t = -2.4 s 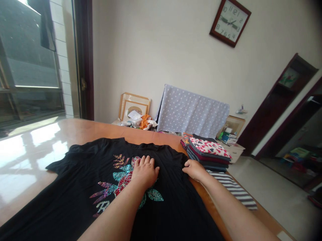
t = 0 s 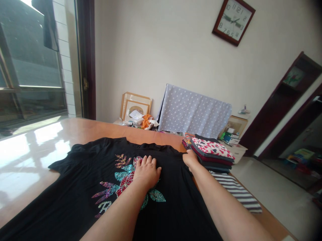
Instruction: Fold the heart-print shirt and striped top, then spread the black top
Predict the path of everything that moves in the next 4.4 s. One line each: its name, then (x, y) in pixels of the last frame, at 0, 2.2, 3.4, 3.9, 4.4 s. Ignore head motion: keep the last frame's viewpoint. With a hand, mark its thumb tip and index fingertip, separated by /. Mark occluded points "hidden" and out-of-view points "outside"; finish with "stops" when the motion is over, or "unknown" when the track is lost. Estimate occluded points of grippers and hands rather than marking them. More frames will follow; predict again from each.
left hand: (161, 167)/(156, 161) (161, 168)/(156, 160) (149, 148)/(151, 150) (129, 145)/(137, 148) (126, 145)/(133, 150)
right hand: (183, 155)/(185, 150) (181, 153)/(180, 148) (149, 168)/(149, 161) (142, 179)/(147, 167) (142, 180)/(147, 167)

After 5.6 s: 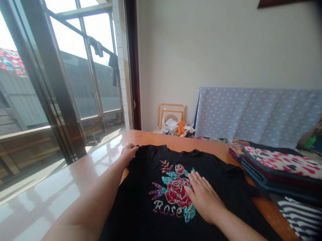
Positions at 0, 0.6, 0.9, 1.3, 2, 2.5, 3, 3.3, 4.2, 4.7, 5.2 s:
black T-shirt with sequin rose: (175, 206) (175, 207) (176, 207) (176, 207) (175, 205) (175, 206) (173, 207) (173, 207) (173, 201) stops

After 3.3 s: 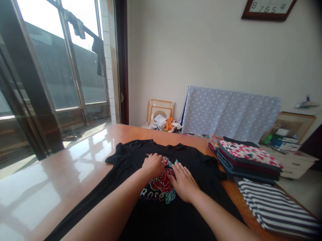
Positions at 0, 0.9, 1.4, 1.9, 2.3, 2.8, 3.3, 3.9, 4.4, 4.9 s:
left hand: (164, 163)/(162, 163) (168, 169)/(165, 166) stops
right hand: (169, 175)/(172, 166) (200, 153)/(200, 152) (206, 159)/(206, 155) unknown

